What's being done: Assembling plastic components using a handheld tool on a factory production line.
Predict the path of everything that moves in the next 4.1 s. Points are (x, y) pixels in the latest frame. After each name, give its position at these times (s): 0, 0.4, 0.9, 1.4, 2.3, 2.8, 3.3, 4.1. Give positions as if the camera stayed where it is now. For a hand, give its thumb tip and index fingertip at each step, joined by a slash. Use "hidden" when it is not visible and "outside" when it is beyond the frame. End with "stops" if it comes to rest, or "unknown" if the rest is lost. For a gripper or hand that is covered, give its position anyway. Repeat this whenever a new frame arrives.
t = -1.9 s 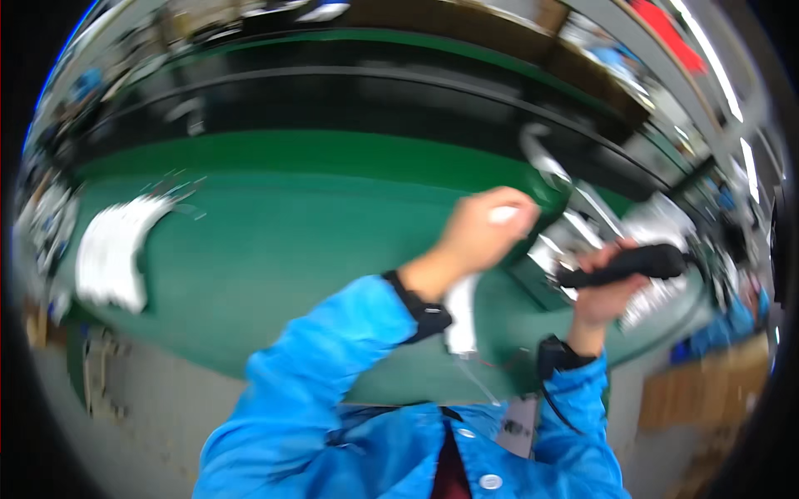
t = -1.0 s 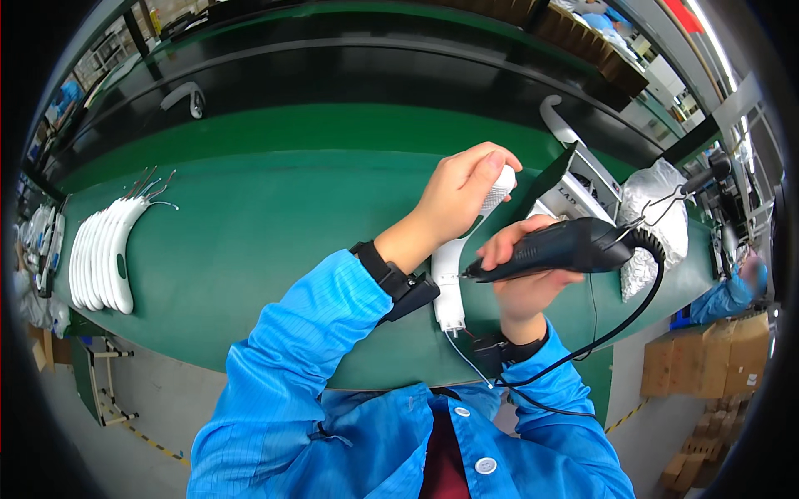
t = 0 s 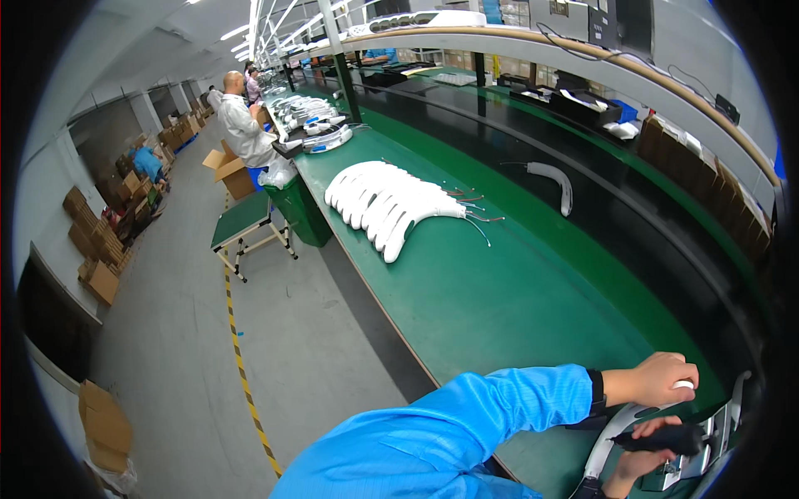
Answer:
black electric screwdriver: (665, 439) (691, 460) (683, 463) (683, 457) (692, 458) hidden hidden (674, 439)
curved white plastic housing with wires: (615, 424) (644, 358) (709, 290) stops
curved white plastic housing with wires: (559, 177) (559, 177) (559, 177) (619, 205) (613, 409) (645, 426) (731, 408) (681, 399)
left hand: (687, 392)/(686, 386) (669, 291)/(665, 290) (651, 298)/(656, 283) (605, 225)/(608, 215) (621, 327)/(632, 335) (639, 385)/(649, 369) (698, 384)/(690, 397) (700, 387)/(689, 401)
right hand: (673, 458)/(670, 415) (692, 481)/(701, 439) (680, 483)/(689, 440) (680, 477)/(685, 437) (687, 480)/(701, 435) unknown

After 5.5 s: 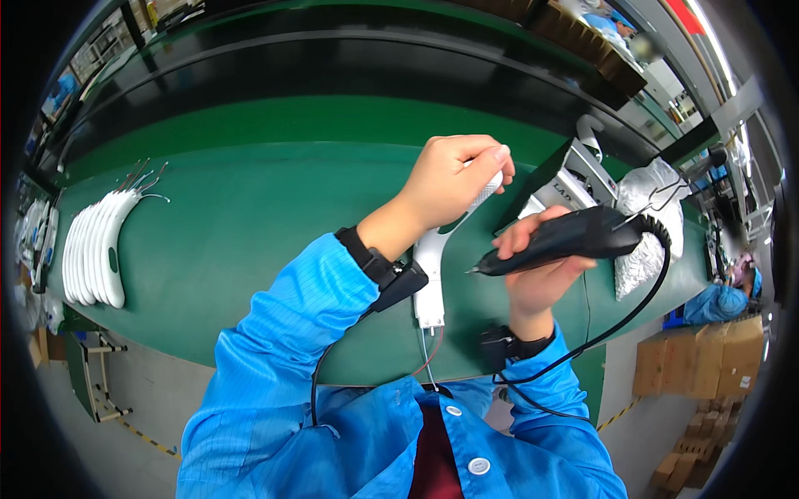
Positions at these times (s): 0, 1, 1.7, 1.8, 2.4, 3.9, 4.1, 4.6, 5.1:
black electric screwdriver: (564, 238) (535, 249) (539, 196) (532, 189) (517, 187) (526, 197) (513, 197) (521, 199) (520, 200)
curved white plastic housing with wires: (429, 249) (418, 277) (342, 65) (562, 106) stops
left hand: (503, 153)/(504, 178) (507, 180)/(505, 171) (376, 119)/(371, 105) (398, 149)/(396, 132) (451, 214)/(454, 213) (461, 217)/(459, 223) (452, 215)/(450, 222) (453, 217)/(451, 223) (453, 221)/(450, 225)
right hand: (599, 272)/(543, 212) (565, 285)/(513, 213) (521, 224)/(515, 178) (500, 218)/(493, 181) (475, 227)/(461, 200) (483, 226)/(466, 205) (475, 224)/(461, 201) (476, 226)/(465, 198) (478, 228)/(462, 203)

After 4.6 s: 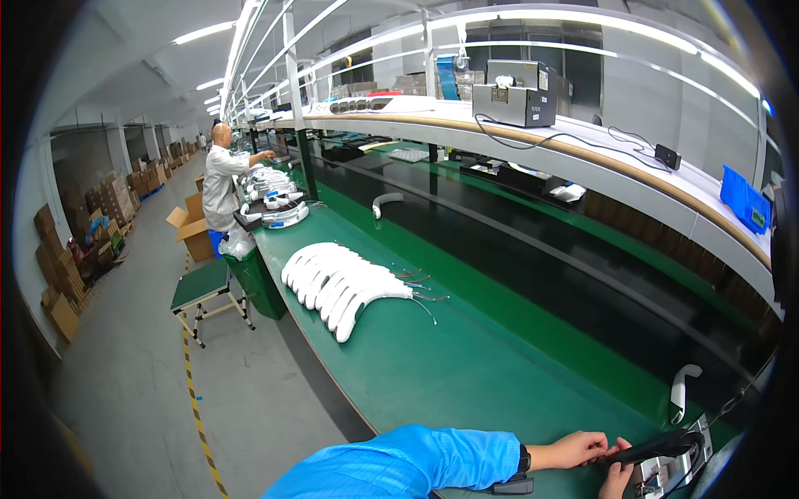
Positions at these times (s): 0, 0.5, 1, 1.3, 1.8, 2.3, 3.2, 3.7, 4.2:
black electric screwdriver: (652, 449) (651, 450) (652, 446) (654, 446) (656, 447) (659, 446) (663, 458) (662, 459) outside
curved white plastic housing with wires: (381, 200) (381, 200) (381, 200) (381, 200) (381, 200) (381, 200) (493, 239) (594, 405) (589, 456)
left hand: (605, 449)/(600, 453) (603, 452)/(599, 454) (602, 451)/(595, 454) (604, 450)/(598, 453) (603, 454)/(597, 456) (530, 307)/(527, 292) (462, 234)/(467, 235) (529, 343)/(536, 359) (538, 445)/(536, 440)
right hand: (616, 459)/(619, 439) (616, 461)/(615, 442) (615, 459)/(615, 442) (616, 459)/(616, 441) (617, 461)/(614, 443) (625, 464)/(615, 447) (632, 457)/(619, 453) (620, 475)/(636, 449) outside/(665, 488)

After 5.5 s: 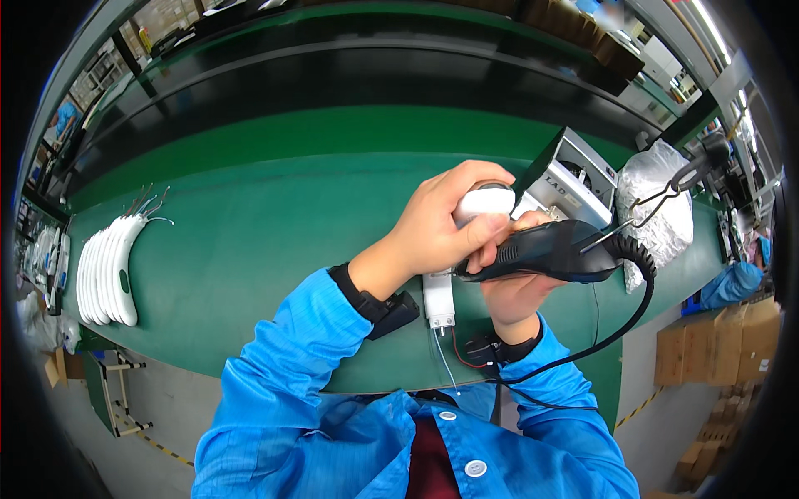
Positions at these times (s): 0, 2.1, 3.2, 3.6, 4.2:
black electric screwdriver: (546, 251) (618, 194) (500, 231) (561, 232) (536, 212)
curved white plastic housing with wires: (438, 282) (435, 272) (436, 288) (410, 246) (343, 88)
left hand: (497, 226)/(504, 189) (488, 196)/(487, 168) (487, 181)/(489, 168) (407, 161)/(393, 138) (385, 152)/(368, 136)
right hand: (586, 281)/(516, 220) (642, 207)/(599, 169) (537, 244)/(480, 200) (593, 255)/(543, 194) (558, 227)/(521, 180)

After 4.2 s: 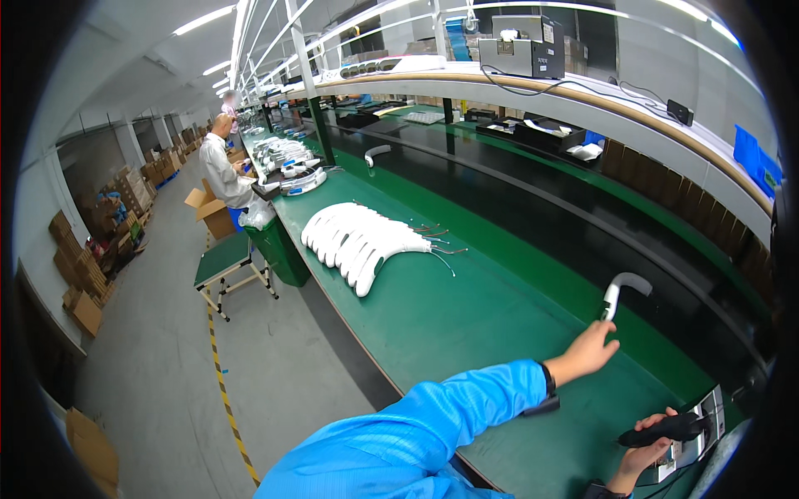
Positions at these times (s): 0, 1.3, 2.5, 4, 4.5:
black electric screwdriver: (665, 430) (661, 409) stops
left hand: (613, 344)/(611, 326) (623, 397)/(619, 404) (624, 406)/(619, 412) stops
right hand: (671, 443)/(671, 407) (645, 421)/(635, 401) (644, 420)/(636, 406) stops

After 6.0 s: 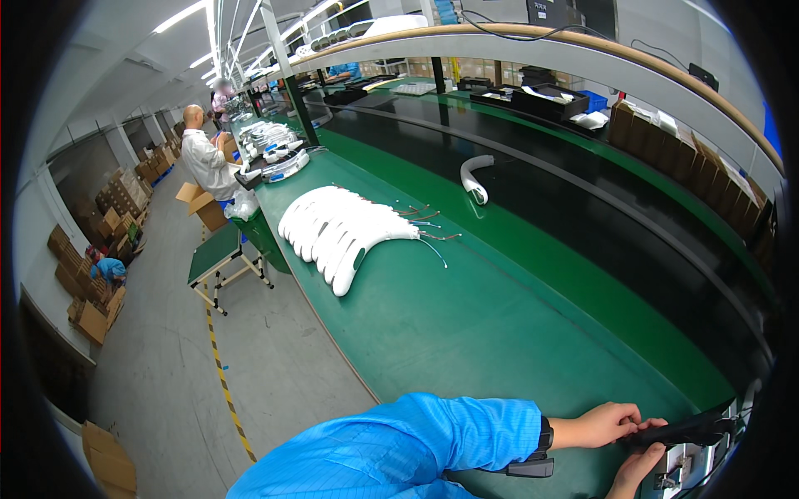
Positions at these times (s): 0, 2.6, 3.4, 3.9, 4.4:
curved white plastic housing with wires: (468, 173) (468, 173) (468, 173) (468, 173) (613, 254)
left hand: (634, 426)/(634, 425) (633, 425)/(633, 425) (632, 425)/(631, 425) (623, 404)/(631, 392) (633, 312)/(636, 287)

